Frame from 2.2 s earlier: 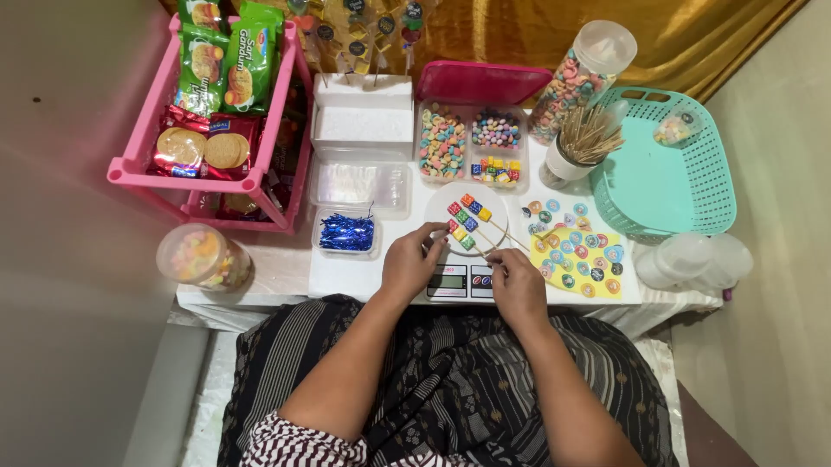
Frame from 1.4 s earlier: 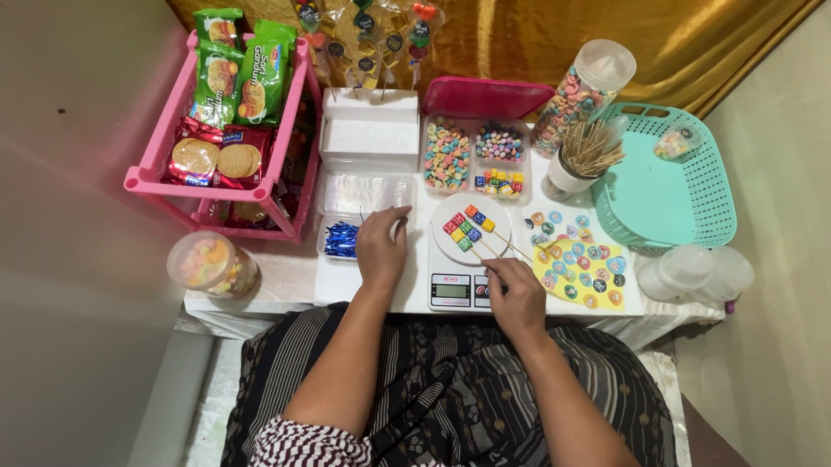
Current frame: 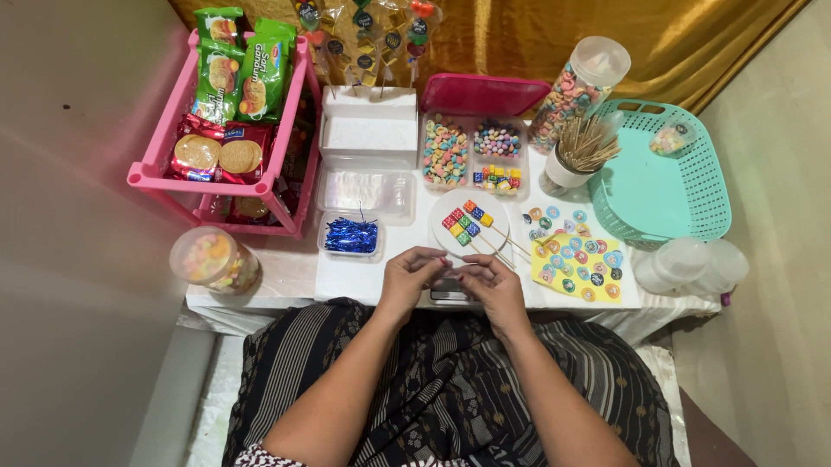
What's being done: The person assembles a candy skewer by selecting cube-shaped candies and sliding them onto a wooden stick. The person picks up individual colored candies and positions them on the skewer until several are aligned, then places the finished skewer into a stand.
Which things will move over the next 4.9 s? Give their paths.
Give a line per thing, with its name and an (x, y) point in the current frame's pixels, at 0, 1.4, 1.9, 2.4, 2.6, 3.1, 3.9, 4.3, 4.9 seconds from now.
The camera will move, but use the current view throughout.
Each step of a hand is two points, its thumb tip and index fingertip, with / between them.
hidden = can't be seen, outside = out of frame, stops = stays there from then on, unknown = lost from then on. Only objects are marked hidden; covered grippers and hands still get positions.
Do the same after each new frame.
skewer with orange, blue and yellow cube candies: (478, 213) (478, 213) (478, 215) (479, 221) (479, 221) (468, 231) (433, 242) (426, 241) (424, 241)
small clear plastic wrapper: (453, 259) (428, 254) (413, 243) (413, 242) (413, 242) (412, 242) (427, 242) stops
left hand: (446, 260)/(445, 253) (428, 248)/(418, 239) (411, 235)/(402, 236) (409, 232)/(400, 238) (408, 232)/(399, 238) (408, 231)/(398, 237) (440, 250)/(430, 236) stops
right hand: (456, 275)/(463, 259) (505, 254)/(490, 262) (520, 256)/(520, 247) (523, 257)/(521, 249) (523, 255)/(521, 248) (517, 259)/(514, 251) (487, 265)/(483, 259) stops

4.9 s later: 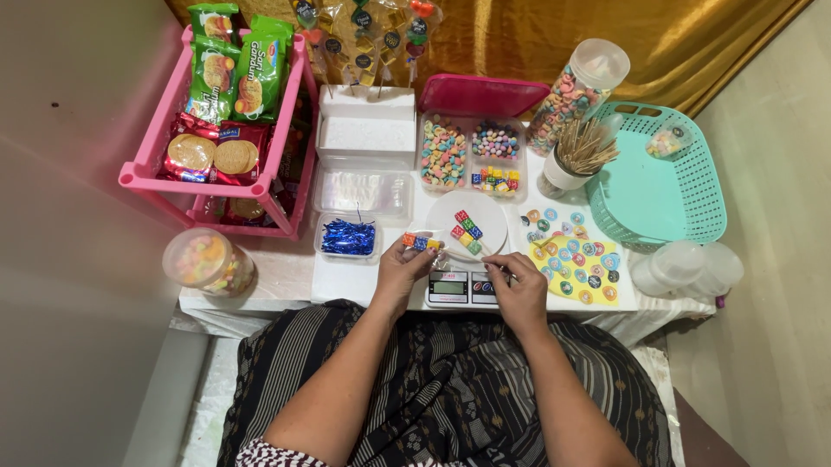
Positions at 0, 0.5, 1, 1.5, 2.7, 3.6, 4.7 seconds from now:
skewer with orange, blue and yellow cube candies: (422, 243) (428, 246) (445, 256) (443, 254) (466, 246) stops
small clear plastic wrapper: (425, 243) (430, 248) (446, 256) (445, 255) (466, 247) stops
left hand: (439, 249)/(429, 234) (448, 255)/(437, 234) (455, 271)/(444, 235) (452, 270)/(440, 230) (466, 280)/(452, 235) (465, 274)/(464, 267) (465, 274)/(464, 269)
right hand: (489, 266)/(484, 262) (507, 257)/(502, 249) (473, 274)/(472, 259) (471, 273)/(465, 264) (472, 276)/(470, 273) (472, 269)/(471, 269) (469, 270)/(465, 266)

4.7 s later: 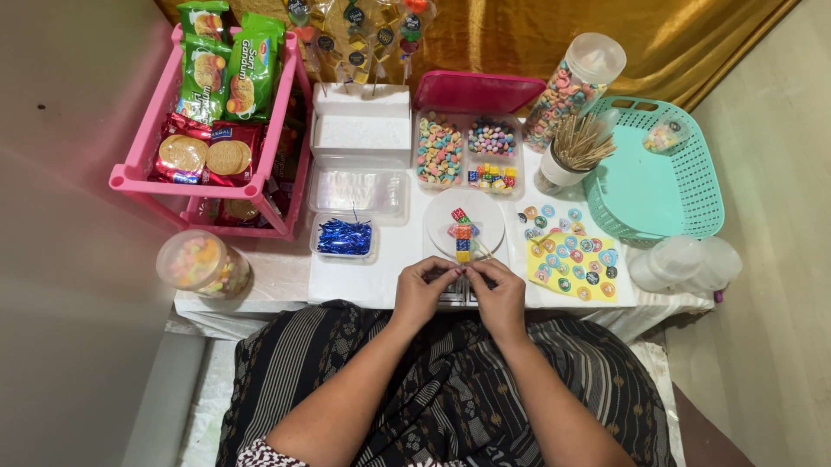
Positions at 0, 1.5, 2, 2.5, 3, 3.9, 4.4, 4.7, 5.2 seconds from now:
skewer with orange, blue and yellow cube candies: (464, 245) (454, 248) (456, 248) (446, 256) (441, 260) (450, 254) (451, 250) (445, 254) (443, 255)
small clear plastic wrapper: (464, 245) (454, 248) (456, 248) (446, 256) (443, 258) (450, 254) (451, 251) (445, 254) (444, 255)
blue metallic twist tie: hidden hidden hidden (399, 238) (460, 272) stops
left hand: (462, 273)/(461, 267) (434, 264)/(430, 254) (358, 230)/(348, 223) (407, 240)/(410, 229) (457, 273)/(456, 275) (456, 279)/(459, 274) (462, 282)/(459, 270) (470, 275)/(459, 268) (468, 269)/(452, 261)

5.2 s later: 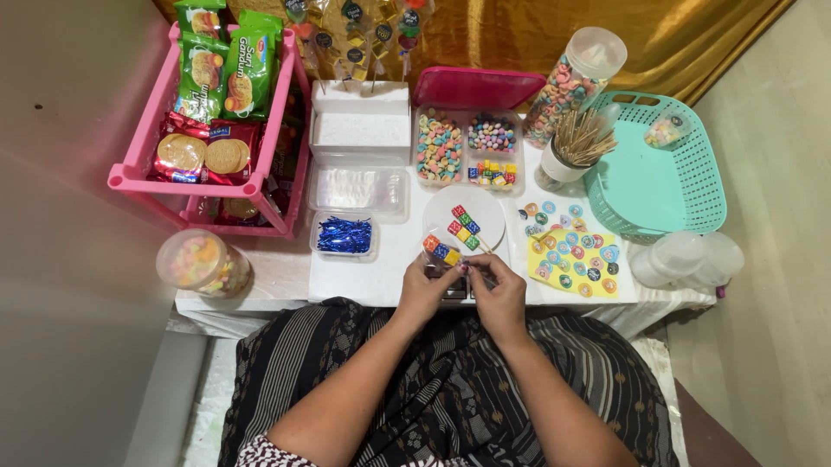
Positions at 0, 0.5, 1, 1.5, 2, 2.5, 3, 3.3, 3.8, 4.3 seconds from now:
skewer with orange, blue and yellow cube candies: (441, 252) (449, 249) (435, 270) (445, 260) (443, 258) (441, 255) (440, 252) stops
small clear plastic wrapper: (443, 252) (449, 250) (438, 270) (445, 260) (443, 258) (441, 255) (440, 252) stops
left hand: (467, 266)/(451, 258) (447, 263)/(447, 245) (435, 247)/(441, 253) (453, 278)/(444, 235) (468, 282)/(461, 276) (468, 270)/(459, 265) (471, 266)/(463, 260) (472, 268)/(466, 264) stops

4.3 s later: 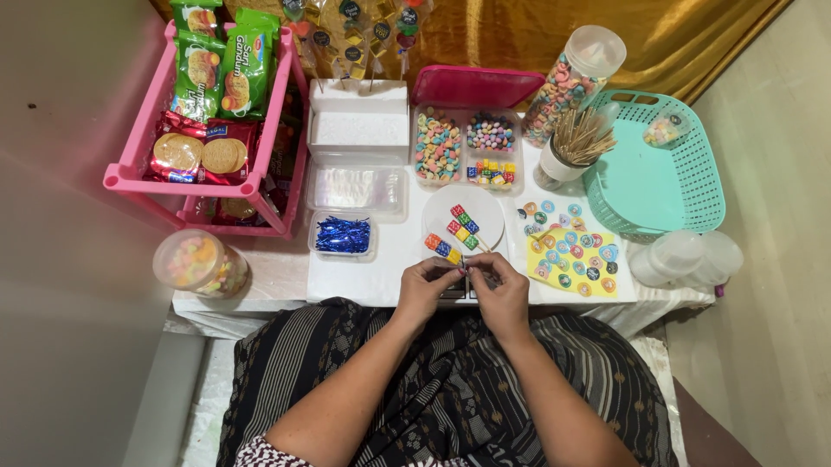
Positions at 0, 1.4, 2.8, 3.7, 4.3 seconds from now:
left hand: (467, 272)/(461, 267) (456, 259)/(453, 257) (460, 266)/(450, 255) (431, 245)/(442, 237) (435, 249)/(442, 237)

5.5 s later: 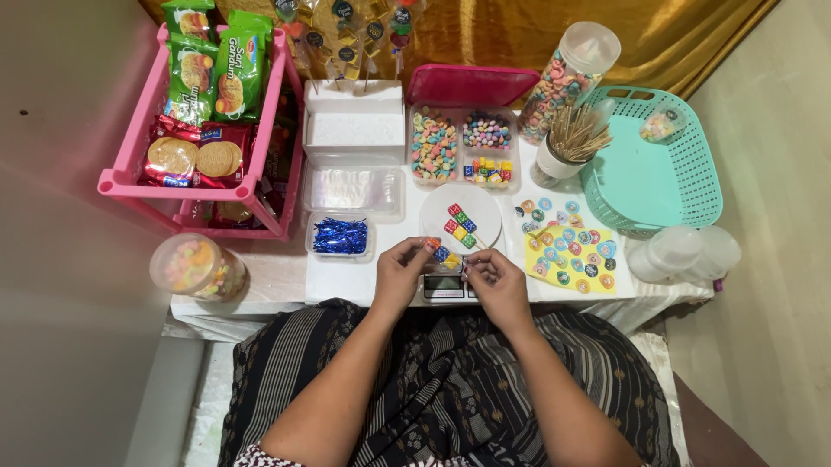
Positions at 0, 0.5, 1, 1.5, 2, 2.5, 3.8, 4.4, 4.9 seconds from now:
skewer with orange, blue and yellow cube candies: (441, 254) (443, 252) (432, 258) (433, 259) (435, 259) (423, 253) (438, 268) (440, 259) (442, 258)
small clear plastic wrapper: (441, 254) (443, 252) (432, 258) (433, 259) (435, 259) (423, 253) (438, 268) (440, 259) (442, 258)
blue metallic twist tie: (464, 267) (465, 266) (456, 266) (458, 267) (458, 266) (448, 257) (463, 268) stops
left hand: (437, 245)/(437, 241) (449, 255)/(442, 236) (462, 270)/(455, 258) (463, 273)/(454, 261) (463, 267)/(457, 259) (455, 253)/(445, 250) (454, 279)/(459, 261) (468, 271)/(463, 264) (472, 273)/(469, 267)
right hand: (469, 271)/(468, 261) (470, 269)/(469, 260) (465, 270)/(460, 266) (472, 268)/(465, 266) (468, 266)/(464, 269) (452, 272)/(450, 270) (466, 270)/(468, 266) (478, 263)/(476, 265) (478, 265)/(474, 268)

